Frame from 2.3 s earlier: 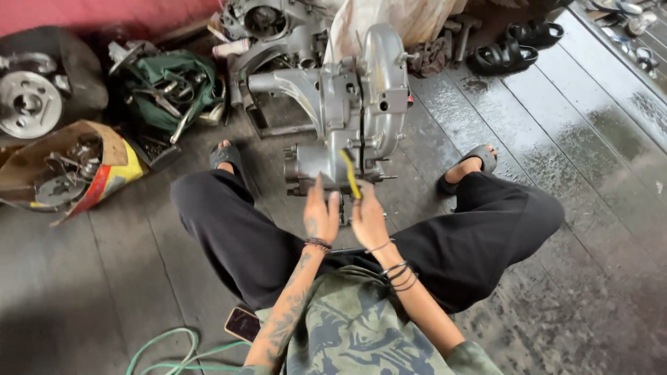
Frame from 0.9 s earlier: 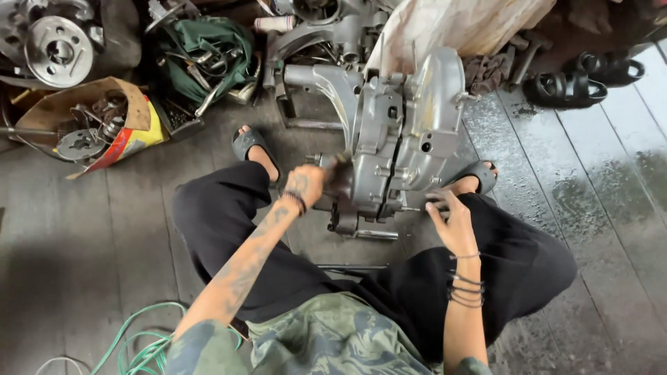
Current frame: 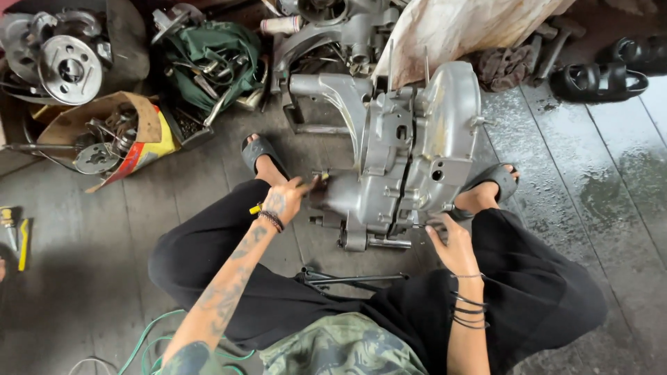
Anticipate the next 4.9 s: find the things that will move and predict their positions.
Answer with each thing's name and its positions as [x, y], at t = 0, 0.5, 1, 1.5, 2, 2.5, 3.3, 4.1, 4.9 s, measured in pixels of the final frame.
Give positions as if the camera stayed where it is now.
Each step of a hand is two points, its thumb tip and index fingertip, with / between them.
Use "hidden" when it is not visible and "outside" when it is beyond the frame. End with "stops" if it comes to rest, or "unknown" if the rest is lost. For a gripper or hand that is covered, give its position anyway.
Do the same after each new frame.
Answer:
yellow-handled wire brush: [291, 193] [300, 208] [310, 195] [317, 190] [321, 204] [307, 216] [317, 138] [336, 122] [304, 70]
left hand: [298, 191]/[312, 186] [309, 207]/[317, 202] [325, 193]/[319, 191] [326, 191]/[323, 189] [330, 196]/[326, 199] [318, 216]/[324, 206] [338, 137]/[344, 135] [355, 126]/[365, 124] [324, 83]/[334, 77]
right hand: [420, 227]/[434, 216] [414, 235]/[416, 225] [411, 235]/[416, 226] [406, 237]/[409, 228] [412, 240]/[419, 229] [413, 244]/[414, 231] [402, 244]/[417, 232] [406, 246]/[416, 230] [409, 247]/[413, 230]

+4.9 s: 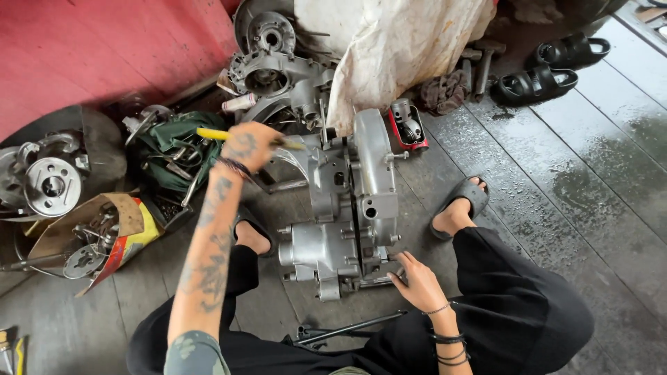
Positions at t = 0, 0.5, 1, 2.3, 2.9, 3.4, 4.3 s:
yellow-handled wire brush: [251, 140] [276, 161] [282, 157] [287, 152] [349, 139] [427, 62] [404, 82]
left hand: [272, 146]/[280, 138] [294, 160]/[300, 149] [301, 159]/[307, 149] [308, 156]/[307, 150] [341, 116]/[334, 78] [346, 138]/[328, 105] [336, 151]/[328, 138]
right hand: [392, 276]/[392, 259] [394, 277]/[396, 258] [395, 277]/[399, 262] [396, 275]/[398, 258] [377, 169]/[374, 122] [432, 50]/[419, 48] [391, 76]/[391, 74]

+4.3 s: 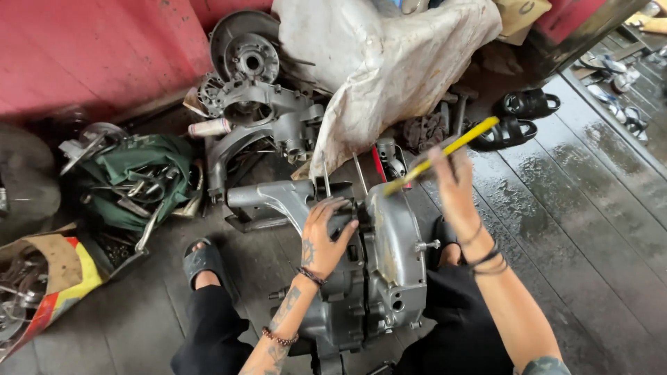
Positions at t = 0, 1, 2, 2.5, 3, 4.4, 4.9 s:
yellow-handled wire brush: [441, 155] [437, 145] [439, 160] [435, 173] [440, 179] [444, 184] [497, 213]
left hand: [358, 220]/[348, 202] [340, 216]/[348, 209] [341, 219]/[349, 212] stops
right hand: [430, 148]/[423, 142] [432, 135]/[428, 132] [432, 153]/[429, 153] [428, 165]/[425, 169] [433, 173]/[430, 181] [436, 179]/[429, 185] [492, 211]/[481, 212]

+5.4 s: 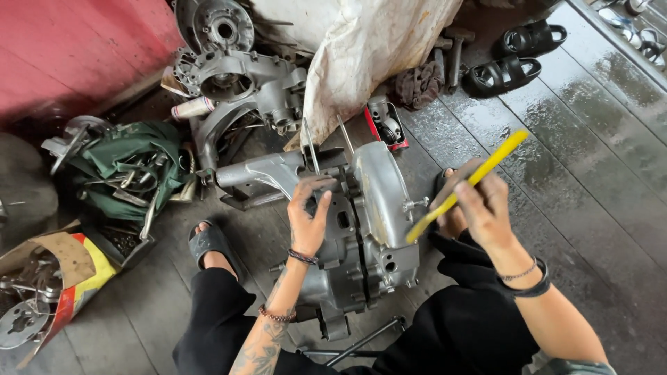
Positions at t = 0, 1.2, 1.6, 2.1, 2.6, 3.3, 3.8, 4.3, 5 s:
yellow-handled wire brush: [468, 185] [458, 193] [508, 179] [488, 302] [351, 308] [355, 289] [360, 300] [369, 307] [364, 299]
left hand: [327, 188]/[333, 181] [321, 188]/[328, 182] [324, 194]/[326, 184] [330, 257]/[338, 246] [346, 294]/[342, 270] [355, 281]/[349, 252] [356, 283]/[344, 254] [367, 291]/[352, 260] [357, 285]/[347, 256]
right hand: [451, 187]/[437, 190] [441, 193]/[435, 202] [480, 176]/[486, 178] [448, 274]/[488, 283] [383, 363]/[376, 344] [407, 262]/[410, 258] [403, 262]/[408, 261] [401, 263]/[403, 263] [401, 266]/[406, 270]

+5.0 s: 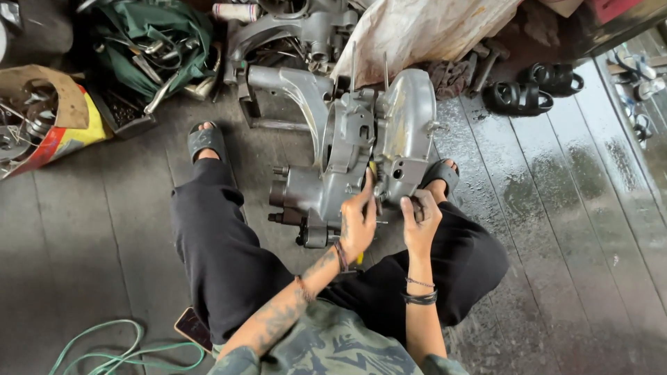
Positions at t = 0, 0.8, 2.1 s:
left hand: [365, 195]/[366, 169] [368, 195]/[368, 170] [374, 186]/[374, 191]

